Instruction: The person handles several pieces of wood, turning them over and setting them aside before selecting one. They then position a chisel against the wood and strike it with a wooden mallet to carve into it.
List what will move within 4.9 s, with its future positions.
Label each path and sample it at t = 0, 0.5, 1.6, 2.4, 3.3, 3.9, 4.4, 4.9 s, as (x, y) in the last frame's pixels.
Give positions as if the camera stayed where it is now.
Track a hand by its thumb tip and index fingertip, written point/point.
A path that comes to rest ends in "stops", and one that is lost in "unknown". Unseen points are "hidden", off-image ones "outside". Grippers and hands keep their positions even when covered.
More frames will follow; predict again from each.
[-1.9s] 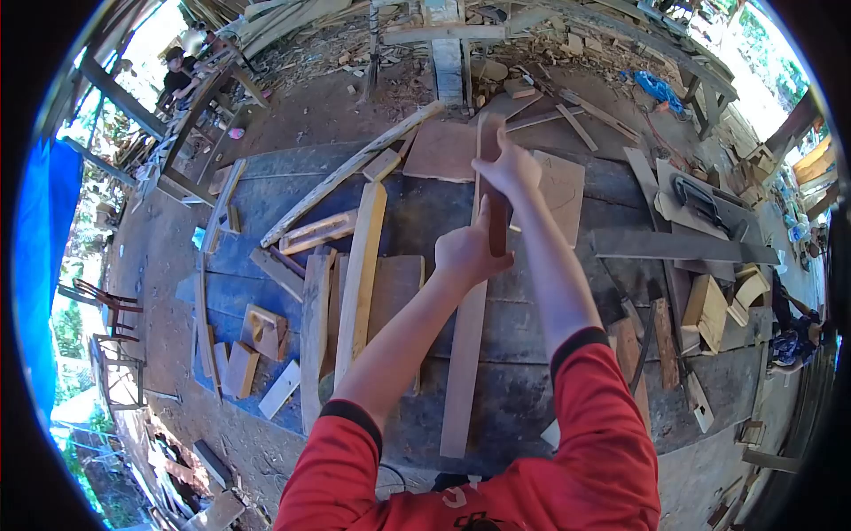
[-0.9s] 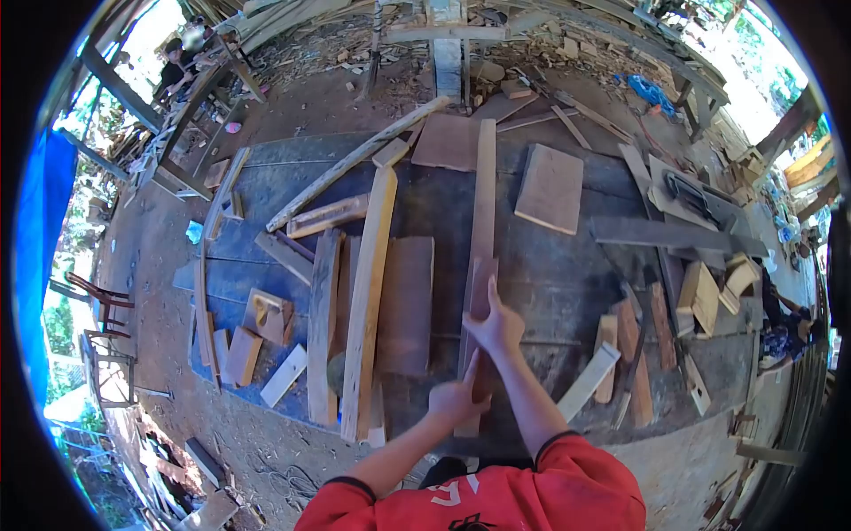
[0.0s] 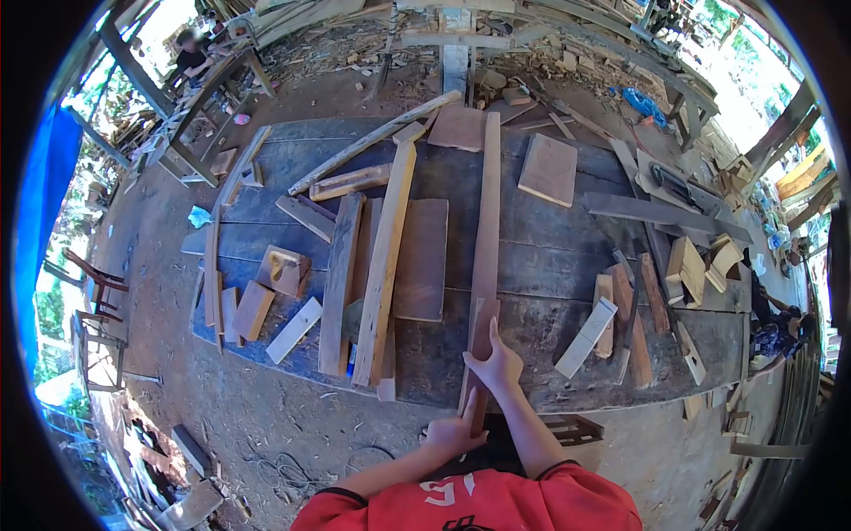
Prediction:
reddish-brown rectangular wooden block: (480, 365) (490, 232) (483, 333) (496, 250) (476, 177) (487, 324) (492, 307) (486, 177)
left hand: (486, 436)/(471, 388) (502, 288)/(485, 244) (495, 403)/(477, 355) (513, 316)/(491, 269) (491, 215)/(472, 177) (496, 393)/(478, 342) (502, 372)/(484, 325) (504, 230)/(477, 185)
right hand: (466, 357)/(495, 316) (479, 217)/(500, 184) (471, 322)/(496, 283) (482, 235)/(504, 196) (465, 163)/(480, 136) (475, 313)/(500, 273) (479, 296)/(502, 258) (472, 162)/(490, 136)

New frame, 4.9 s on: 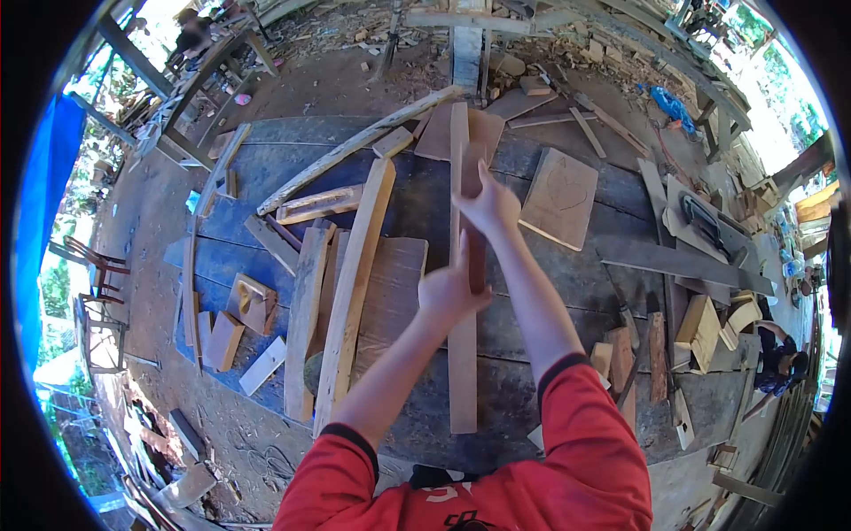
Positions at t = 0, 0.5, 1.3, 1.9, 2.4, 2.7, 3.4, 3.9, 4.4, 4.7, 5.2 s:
reddish-brown rectangular wooden block: (473, 219) (472, 407) (503, 417) (490, 419) (450, 398) (434, 390) (432, 392) (432, 392) (432, 392) (433, 383) (454, 436)
long thin wooden plank: (460, 259) (460, 259) (460, 259) (460, 259) (460, 259) (460, 259) (460, 259) (466, 263) (472, 291) (472, 295) (459, 278)
left hand: (486, 296)/(459, 235) (436, 478)/(416, 437) (338, 443)/(306, 419) (343, 436)/(320, 406) (356, 437)/(321, 406) (362, 436)/(321, 406) (363, 436)/(322, 406) (362, 438)/(321, 407) (418, 471)/(391, 432) (444, 458)/(417, 416) (443, 504)/(433, 475)
right hand: (457, 200)/(484, 162) (458, 405)/(501, 365) (492, 416)/(538, 387) (480, 420)/(519, 386) (431, 396)/(468, 354) (416, 387)/(456, 347) (460, 428)/(499, 393) (453, 431)/(493, 395) (442, 468)/(474, 422) (456, 459)/(485, 414) (438, 427)/(485, 395)

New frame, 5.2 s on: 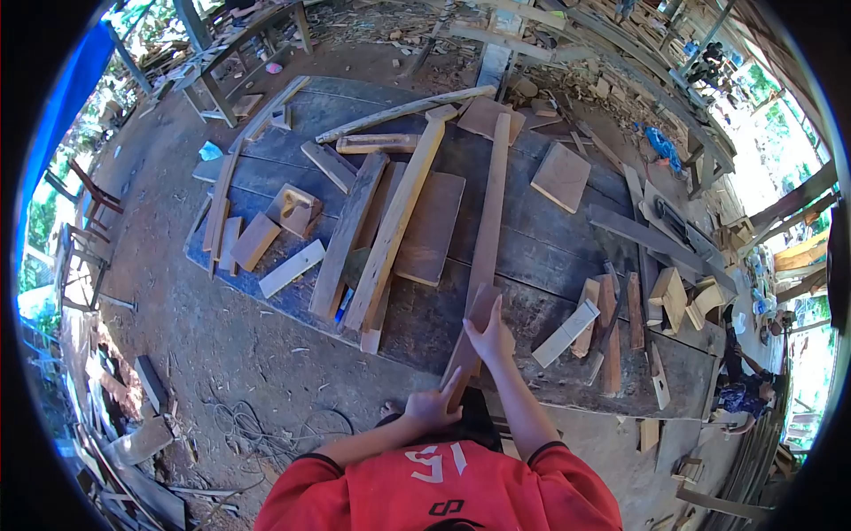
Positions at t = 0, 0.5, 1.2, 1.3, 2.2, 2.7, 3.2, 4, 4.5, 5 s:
reddish-brown rectangular wooden block: (469, 345) (483, 294) (495, 272) (488, 311) (482, 153) (489, 343) (480, 174) (529, 332) stops
long thin wooden plank: (488, 236) (488, 236) (488, 236) (488, 236) (488, 236) (488, 236) (488, 236) (476, 219) stops
left hand: (459, 410)/(457, 368) (494, 350)/(484, 302) (505, 335)/(491, 283) (500, 374)/(484, 324) (498, 206)/(481, 156) (504, 405)/(484, 358) (499, 215)/(479, 171) (500, 319)/(469, 285) (502, 320)/(468, 280) (501, 314)/(479, 291)
right hand: (464, 322)/(506, 294) (476, 265)/(502, 227) (483, 242)/(507, 201) (479, 283)/(503, 241) (473, 122)/(494, 93) (478, 322)/(501, 279) (471, 147)/(486, 118) (529, 303)/(558, 266) (534, 311)/(565, 278) (532, 304)/(563, 276)

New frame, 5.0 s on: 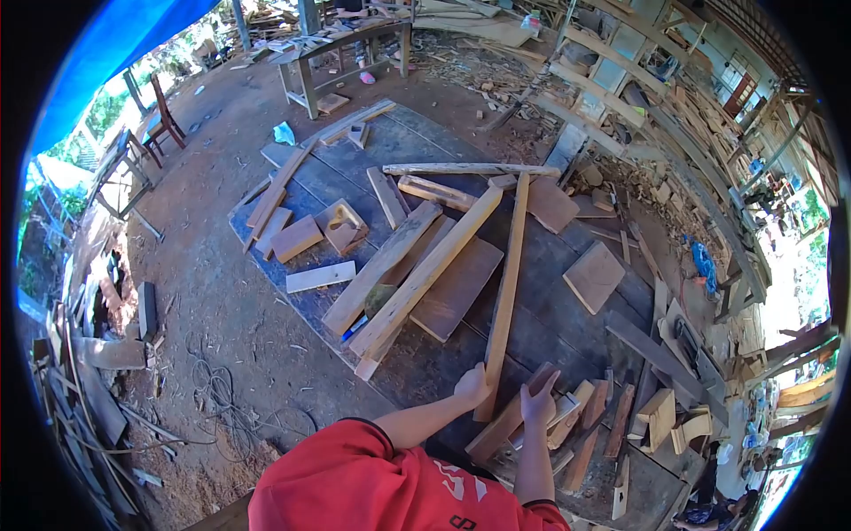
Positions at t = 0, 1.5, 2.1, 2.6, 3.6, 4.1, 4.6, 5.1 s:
reddish-brown rectangular wooden block: (513, 414) (512, 414) (517, 413) (525, 407) (532, 400) (520, 408) stops
long thin wooden plank: (507, 292) (380, 255) (382, 244) stops
wooden board with heart drawing: (594, 276) (594, 276) (594, 276) (594, 276) (579, 290) (516, 334) (508, 340) (506, 339)
left hand: (492, 387)/(481, 359) (331, 318)/(329, 308) (335, 324)/(330, 314) (497, 312)/(500, 291) (588, 321)/(578, 277) (510, 376)/(508, 329) (491, 386)/(497, 346) (487, 411)/(488, 371)

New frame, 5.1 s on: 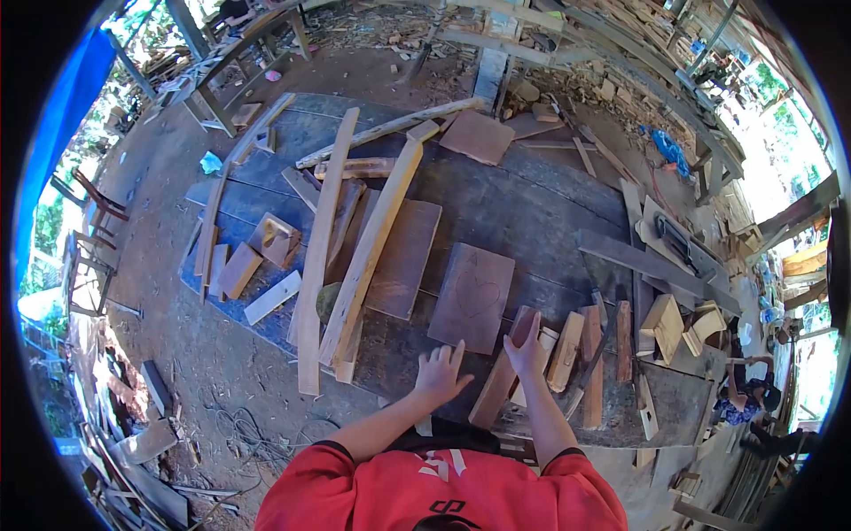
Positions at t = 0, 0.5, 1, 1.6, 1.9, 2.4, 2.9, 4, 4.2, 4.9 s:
reddish-brown rectangular wooden block: (505, 366) (468, 373) (505, 258) (464, 348) (454, 354) (486, 182) (427, 369) (438, 375) (452, 342) (488, 280)
left hand: (472, 379)/(460, 339) (464, 441)/(449, 386) (507, 311)/(500, 264) (461, 414)/(456, 366) (448, 417)/(446, 370) (484, 247)/(478, 191) (428, 429)/(420, 384) (431, 436)/(429, 389) (443, 407)/(442, 356) (478, 347)/(478, 293)
right hand: (506, 340)/(543, 313) (471, 345)/(512, 314) (499, 233)/(526, 203) (460, 322)/(496, 286) (448, 330)/(482, 296) (479, 158)/(512, 129) (420, 346)/(453, 308) (435, 351)/(473, 317) (447, 321)/(483, 286) (485, 251)/(522, 217)

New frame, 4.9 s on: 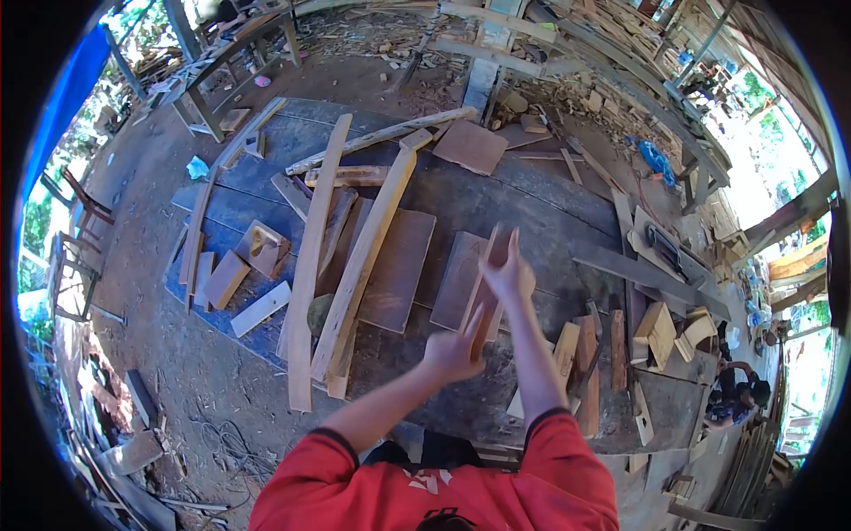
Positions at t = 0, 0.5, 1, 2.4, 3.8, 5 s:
reddish-brown rectangular wooden block: (487, 292) (473, 327) (519, 215) (481, 372) (454, 354) (440, 357)
left hand: (477, 360)/(477, 305) (464, 396)/(461, 341) (511, 281)/(509, 224) (473, 437)/(471, 384) (450, 422)/(443, 373) (438, 423)/(437, 377)
right hand: (483, 262)/(520, 228) (466, 307)/(501, 273) (511, 189)/(543, 160) (477, 346)/(513, 315) (449, 332)/(484, 300) (435, 334)/(466, 301)

